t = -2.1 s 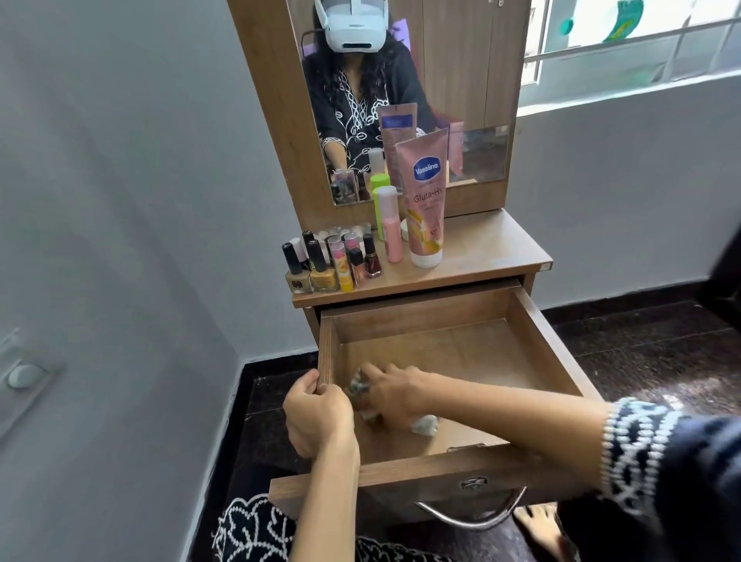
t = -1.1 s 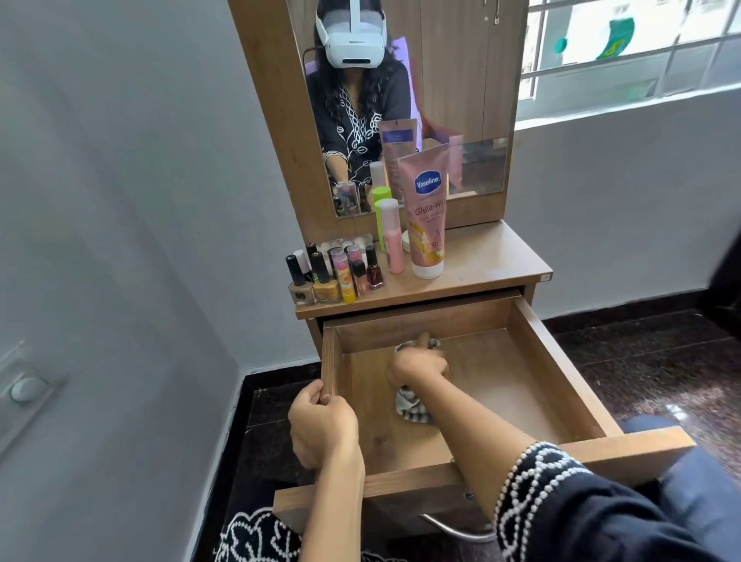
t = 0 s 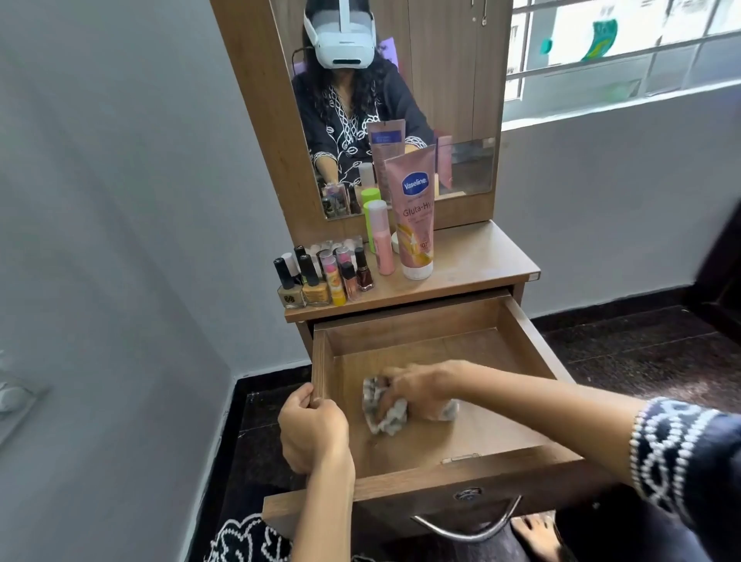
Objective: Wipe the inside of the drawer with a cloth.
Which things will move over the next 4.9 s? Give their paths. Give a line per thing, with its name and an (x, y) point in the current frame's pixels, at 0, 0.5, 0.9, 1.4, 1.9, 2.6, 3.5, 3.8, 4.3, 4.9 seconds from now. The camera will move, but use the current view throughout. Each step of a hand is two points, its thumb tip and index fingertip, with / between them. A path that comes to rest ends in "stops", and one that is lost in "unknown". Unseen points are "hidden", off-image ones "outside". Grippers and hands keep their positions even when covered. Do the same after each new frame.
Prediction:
checkered cloth: (403, 408) (400, 442) (391, 457) (372, 443) (436, 439) (391, 455) (386, 442) (393, 434) (367, 437) hidden
right hand: (425, 405)/(376, 405) (408, 439)/(370, 446) (392, 459)/(360, 463) (372, 435)/(343, 418) (437, 440)/(398, 445) (374, 455)/(368, 451) (398, 458)/(390, 456) (396, 432)/(380, 414) (371, 452)/(376, 438) (358, 461)/(361, 458)

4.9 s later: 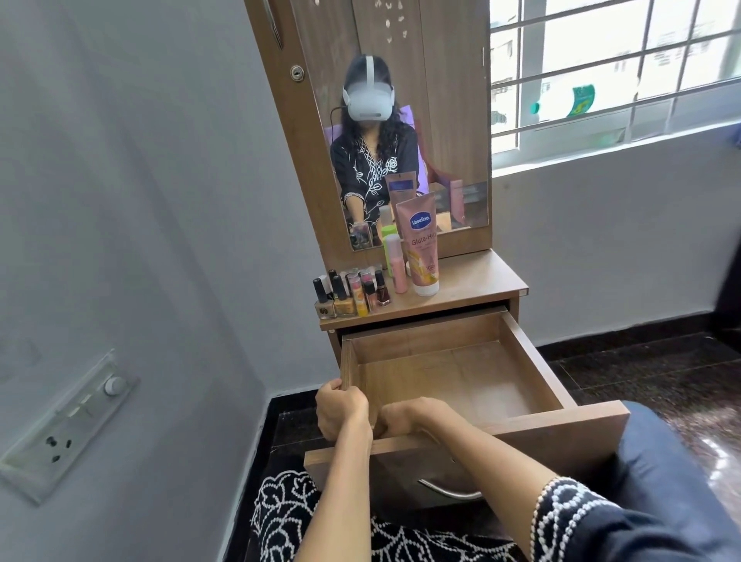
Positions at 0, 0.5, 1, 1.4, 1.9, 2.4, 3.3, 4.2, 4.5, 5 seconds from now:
checkered cloth: hidden hidden (410, 406) (415, 421) (432, 423) (384, 375) (385, 386) (432, 369) (393, 385) (416, 391)
right hand: (378, 437)/(380, 440) (367, 426)/(363, 415) (413, 402)/(404, 403) (415, 425)/(401, 422) (436, 425)/(416, 429) (385, 391)/(378, 369) (390, 381)/(380, 373) (431, 367)/(436, 358) (384, 393)/(386, 368) (419, 355)/(421, 355)

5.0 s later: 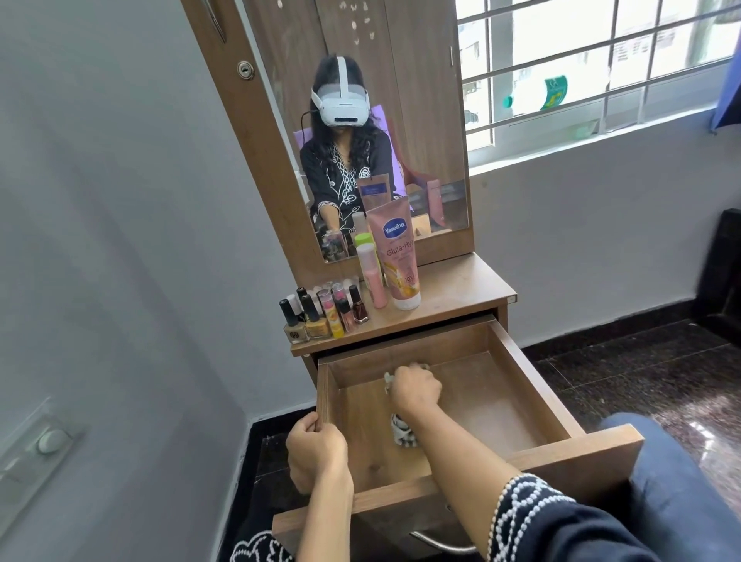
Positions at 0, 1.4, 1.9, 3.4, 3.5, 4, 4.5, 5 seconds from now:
checkered cloth: (403, 417) (396, 461) (447, 452) (444, 443) (425, 445) (406, 461) (373, 411) (418, 396)
right hand: (403, 377)/(406, 375) (363, 467)/(361, 442) (445, 453)/(426, 463) (437, 435)/(429, 429) (422, 452)/(417, 439) (413, 466)/(393, 472) (376, 434)/(367, 407) (411, 384)/(418, 371)

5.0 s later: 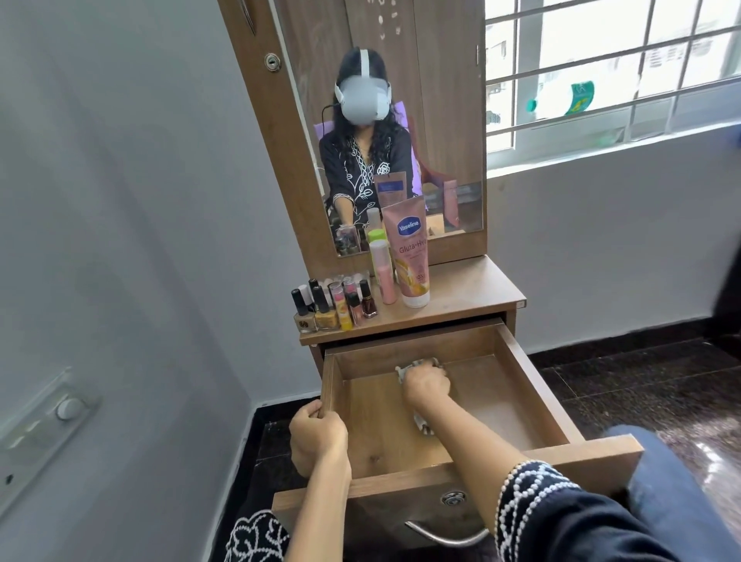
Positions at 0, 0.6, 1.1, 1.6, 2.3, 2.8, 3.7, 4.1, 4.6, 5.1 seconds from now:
checkered cloth: (420, 394) (424, 426) (428, 432) (471, 440) (467, 443) (490, 444) (420, 394) (448, 429) (447, 415) (439, 433)
right hand: (414, 382)/(422, 369) (422, 426)/(402, 403) (423, 441)/(399, 426) (477, 445)/(455, 453) (477, 442)/(451, 456) (489, 456)/(469, 469) (435, 403)/(425, 389) (466, 438)/(437, 411) (466, 419)/(429, 397) (450, 439)/(420, 423)

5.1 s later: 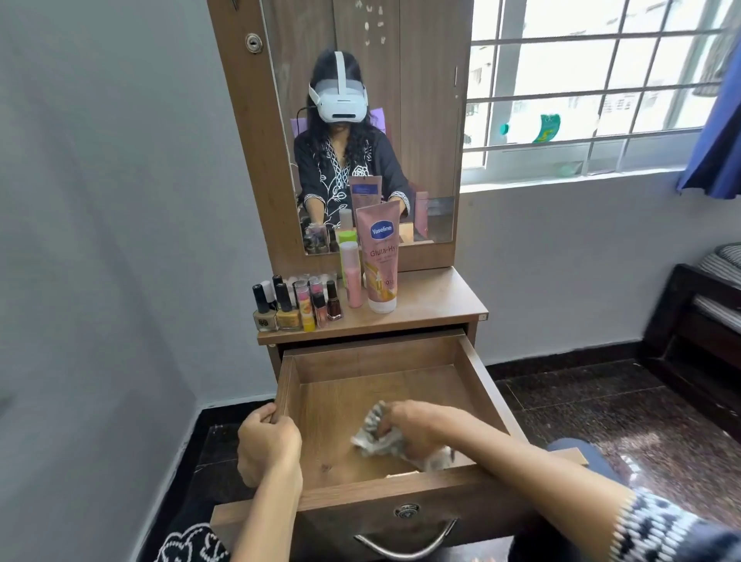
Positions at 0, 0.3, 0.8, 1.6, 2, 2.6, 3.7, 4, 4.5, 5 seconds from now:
checkered cloth: (396, 440) (413, 394) (433, 429) (407, 460) (405, 458) (369, 467) (422, 401) (437, 396) (436, 395) (438, 438)
right hand: (407, 447)/(378, 429) (421, 391)/(393, 377) (443, 428)/(426, 434) (429, 453)/(423, 457) (422, 457)/(412, 456) (390, 462)/(371, 468) (422, 402)/(413, 388) (439, 386)/(442, 380) (439, 401)/(436, 383) (442, 449)/(419, 423)

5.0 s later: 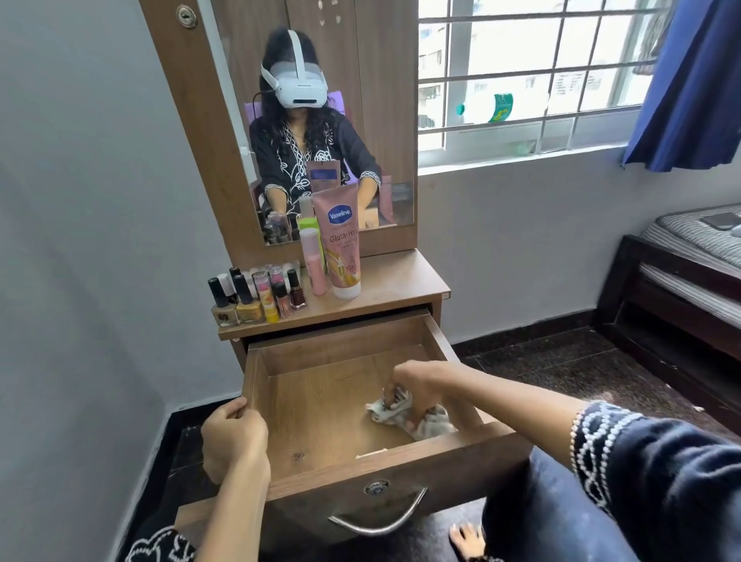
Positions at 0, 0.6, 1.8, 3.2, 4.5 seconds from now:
checkered cloth: (409, 416) (400, 416) (400, 407) (398, 382) (422, 409)
right hand: (412, 426)/(390, 404) (417, 432)/(391, 395) (402, 426)/(398, 405) (409, 360)/(417, 352) (398, 409)/(419, 406)

